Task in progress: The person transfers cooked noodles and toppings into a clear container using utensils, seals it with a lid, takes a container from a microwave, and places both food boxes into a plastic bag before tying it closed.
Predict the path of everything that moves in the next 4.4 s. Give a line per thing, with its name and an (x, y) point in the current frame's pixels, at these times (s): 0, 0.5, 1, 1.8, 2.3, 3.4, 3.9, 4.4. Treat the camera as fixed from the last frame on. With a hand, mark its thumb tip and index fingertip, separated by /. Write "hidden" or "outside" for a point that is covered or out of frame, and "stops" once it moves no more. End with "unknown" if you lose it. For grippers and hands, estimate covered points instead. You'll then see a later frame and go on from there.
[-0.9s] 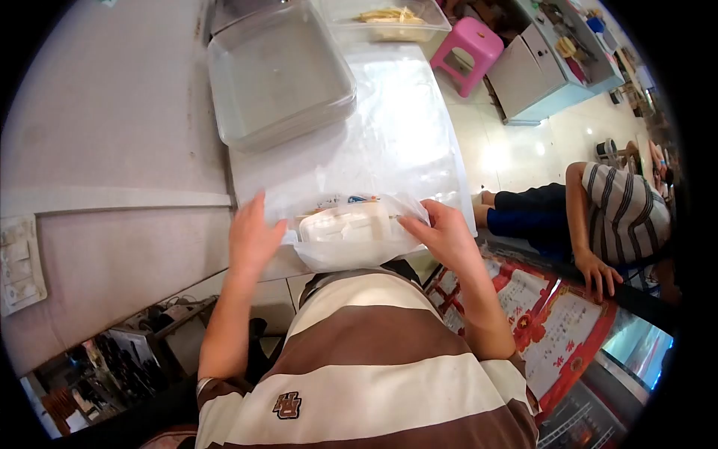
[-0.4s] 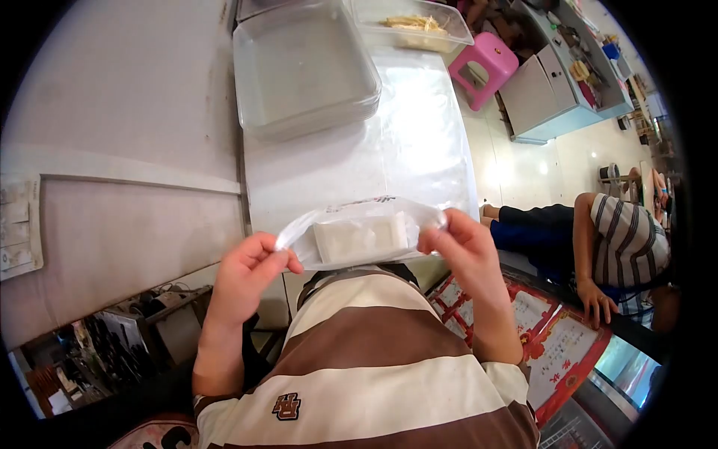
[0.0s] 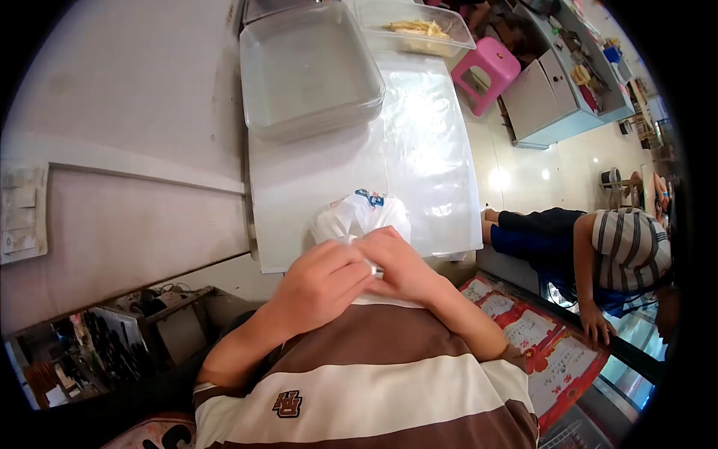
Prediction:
white plastic bag with food boxes: (359, 222) (355, 213) (409, 284) (415, 289) (413, 286) (402, 276) stops
left hand: (362, 281)/(366, 272) (345, 225)/(350, 212) (416, 293)/(413, 296) (399, 274)/(398, 271) (420, 278)/(416, 281) (367, 250)/(383, 247) (360, 229)/(364, 224) (390, 217)/(390, 211)
right hand: (359, 278)/(358, 257) (363, 216)/(357, 216) (428, 297)/(439, 301) (445, 299)/(442, 294) (430, 297)/(431, 304) (452, 288)/(437, 275) (421, 323)/(416, 313) (417, 333)/(413, 327)

